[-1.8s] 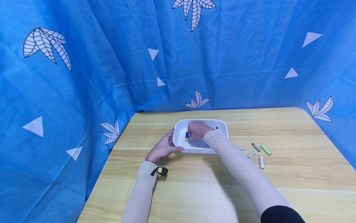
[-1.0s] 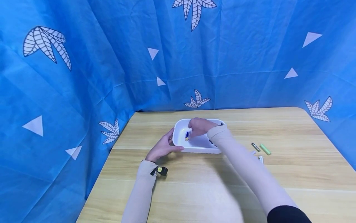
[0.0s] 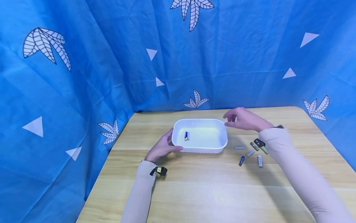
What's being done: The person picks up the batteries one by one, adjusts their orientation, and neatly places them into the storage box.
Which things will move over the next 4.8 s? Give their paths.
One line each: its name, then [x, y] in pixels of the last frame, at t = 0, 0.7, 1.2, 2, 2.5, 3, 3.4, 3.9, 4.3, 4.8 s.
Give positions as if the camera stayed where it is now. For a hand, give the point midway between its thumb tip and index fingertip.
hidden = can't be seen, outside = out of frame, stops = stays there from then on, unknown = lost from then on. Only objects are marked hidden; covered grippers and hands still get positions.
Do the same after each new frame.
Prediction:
black and silver battery: [254, 146] [254, 146] [254, 146] [254, 146] [254, 146] [251, 142] [244, 138] [229, 131] [216, 125] [207, 124]
right hand: [223, 122] [242, 133] [249, 145] [251, 149] [251, 149] [247, 144] [241, 139] [226, 132] [214, 127] [203, 125]

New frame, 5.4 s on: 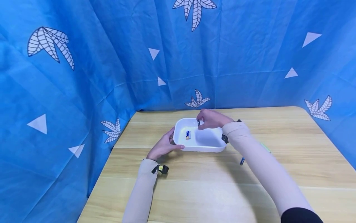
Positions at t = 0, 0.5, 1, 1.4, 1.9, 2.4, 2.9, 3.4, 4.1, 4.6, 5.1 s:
black and silver battery: [199, 124] [196, 128] [195, 130] [192, 133] [192, 134] stops
right hand: [195, 125] [192, 129] [192, 132] [190, 135] [191, 137] [191, 138] [190, 138] [189, 138] [190, 128] [197, 121] [215, 121]

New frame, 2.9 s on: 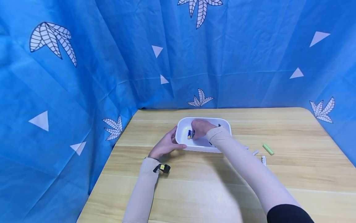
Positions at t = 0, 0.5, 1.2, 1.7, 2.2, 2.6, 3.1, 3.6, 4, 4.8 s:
right hand: [192, 137] [191, 137] [192, 127] [200, 121] [218, 121] [233, 123] [249, 127] [259, 135] [259, 141] [252, 152]

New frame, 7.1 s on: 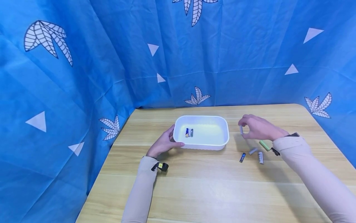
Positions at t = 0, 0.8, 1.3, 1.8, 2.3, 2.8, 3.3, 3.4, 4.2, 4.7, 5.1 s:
slim white battery: [241, 129] [218, 119] [207, 120] [204, 124] [199, 126] [196, 130] [194, 131] stops
right hand: [239, 131] [216, 121] [205, 121] [201, 124] [196, 127] [193, 130] stops

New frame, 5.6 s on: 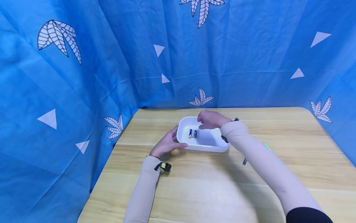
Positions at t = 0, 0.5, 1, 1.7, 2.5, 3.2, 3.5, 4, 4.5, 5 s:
right hand: [196, 126] [212, 125] [232, 126] [247, 136] [249, 150] [253, 153] [255, 156] [252, 151] [255, 154] [258, 154]

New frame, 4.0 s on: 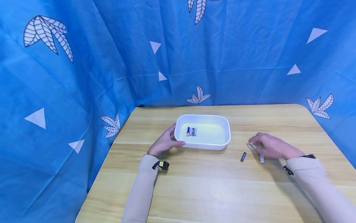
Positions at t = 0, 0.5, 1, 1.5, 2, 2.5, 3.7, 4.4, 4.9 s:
slim white battery: [251, 147] [254, 148] [255, 147] [256, 147] [243, 129] [218, 121] [199, 129] stops
right hand: [250, 148] [252, 152] [256, 152] [258, 151] [240, 133] [215, 123] [197, 130] [197, 133] [198, 133]

